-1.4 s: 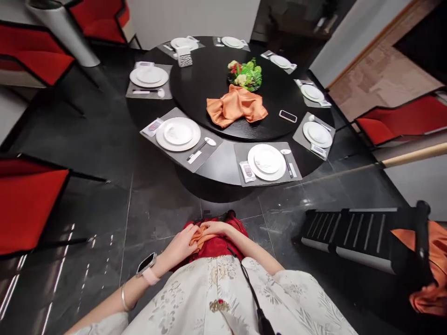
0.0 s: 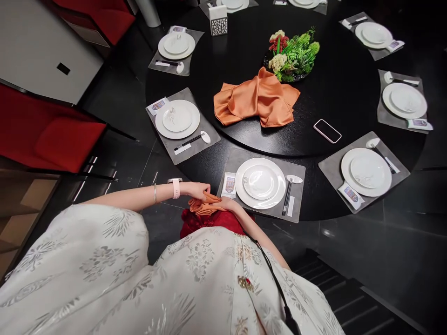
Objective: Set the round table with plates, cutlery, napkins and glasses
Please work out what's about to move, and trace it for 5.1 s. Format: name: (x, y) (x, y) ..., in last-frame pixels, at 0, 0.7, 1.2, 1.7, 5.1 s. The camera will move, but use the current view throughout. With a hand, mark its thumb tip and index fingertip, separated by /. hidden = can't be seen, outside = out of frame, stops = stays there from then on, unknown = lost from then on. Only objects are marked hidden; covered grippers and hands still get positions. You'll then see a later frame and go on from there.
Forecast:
orange cloth napkin: (205, 206) (206, 204) (215, 205) (213, 202) (272, 179)
left hand: (202, 200)/(208, 196) (201, 207)/(200, 207) (212, 206)/(221, 201) (221, 195)/(230, 184) unknown

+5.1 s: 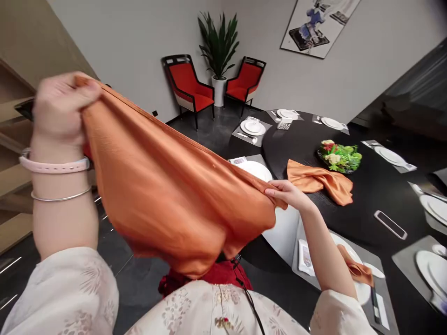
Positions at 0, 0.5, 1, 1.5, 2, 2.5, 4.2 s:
orange cloth napkin: (178, 191) (165, 153) (188, 157) (200, 120) (189, 162) (189, 170) (200, 150)
left hand: (98, 87)/(100, 91) (170, 158)/(169, 158) (177, 148)/(178, 147) (182, 115)/(182, 113) (175, 157)/(172, 163) (177, 164)/(179, 167) (182, 143)/(189, 143)
right hand: (264, 190)/(264, 196) (163, 152)/(168, 158) (195, 147)/(196, 151) (224, 121)/(220, 124) (205, 166)/(207, 174) unknown

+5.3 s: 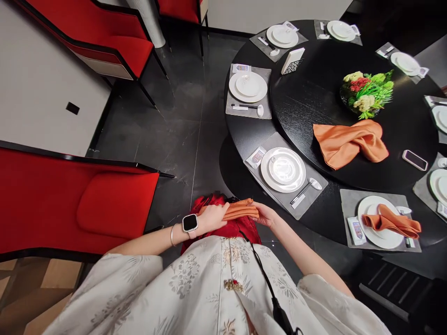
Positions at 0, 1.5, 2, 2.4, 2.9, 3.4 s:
orange cloth napkin: (237, 210) (209, 218) (204, 211) (221, 204) (262, 183) (295, 166)
left hand: (223, 220)/(227, 208) (200, 214)/(209, 217) (210, 196)/(215, 197) (214, 212)/(222, 209) (273, 174)/(273, 177) (294, 162)/(294, 157)
right hand: (248, 207)/(244, 207) (219, 219)/(218, 214) (210, 206)/(215, 212) (227, 201)/(226, 202) (280, 174)/(271, 173) (298, 166)/(300, 163)

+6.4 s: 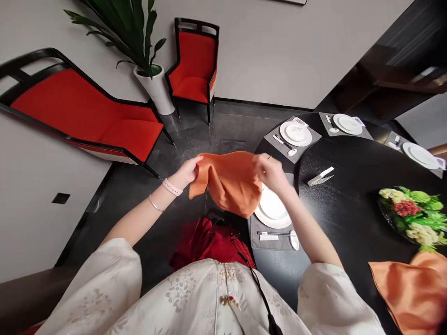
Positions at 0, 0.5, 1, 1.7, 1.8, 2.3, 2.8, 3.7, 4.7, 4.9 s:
orange cloth napkin: (229, 181) (217, 136) (211, 169) (209, 191) (210, 190) (223, 177) (205, 194) (227, 205) (211, 204) (211, 202)
left hand: (206, 158)/(206, 159) (200, 116)/(199, 114) (186, 166)/(197, 172) (197, 185)/(195, 183) (198, 182)/(200, 181) (209, 164)/(208, 166) (191, 184)/(193, 183) (231, 193)/(227, 202) (203, 185)/(206, 186) unknown
right hand: (256, 166)/(250, 165) (237, 146)/(236, 149) unknown

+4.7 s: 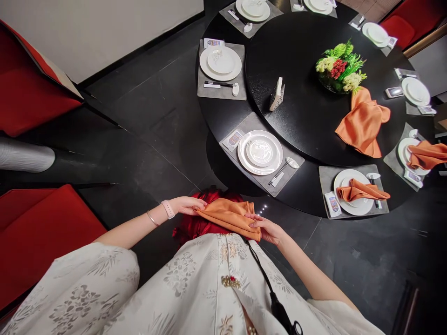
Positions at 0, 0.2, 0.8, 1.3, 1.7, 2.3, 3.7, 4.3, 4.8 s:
orange cloth napkin: (229, 216) (228, 216) (223, 210) (222, 219) (225, 199) (225, 177) (214, 216) (232, 183) (270, 142)
right hand: (251, 226)/(246, 215) (251, 225)/(247, 211) (247, 218)/(250, 216) (239, 219)/(243, 219) (236, 202)/(232, 198) (224, 191)/(229, 181) (213, 205)/(218, 205) (244, 173)/(239, 171) (268, 144)/(270, 147)

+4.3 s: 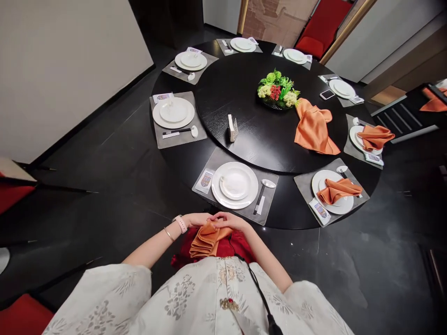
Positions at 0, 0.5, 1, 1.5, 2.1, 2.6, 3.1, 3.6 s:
orange cloth napkin: (208, 239) (237, 174) (238, 177) stops
left hand: (216, 225)/(220, 221) (238, 176)/(239, 170) (230, 177)/(234, 169) (227, 175)/(229, 172) (222, 177)/(225, 169) (223, 176)/(227, 169) (225, 152)/(224, 146) (226, 140)/(223, 133)
right hand: (218, 223)/(214, 219) (235, 179)/(239, 178) (241, 184)/(247, 175) (248, 184)/(247, 179) (240, 172)/(241, 173) (240, 173)/(241, 170) unknown

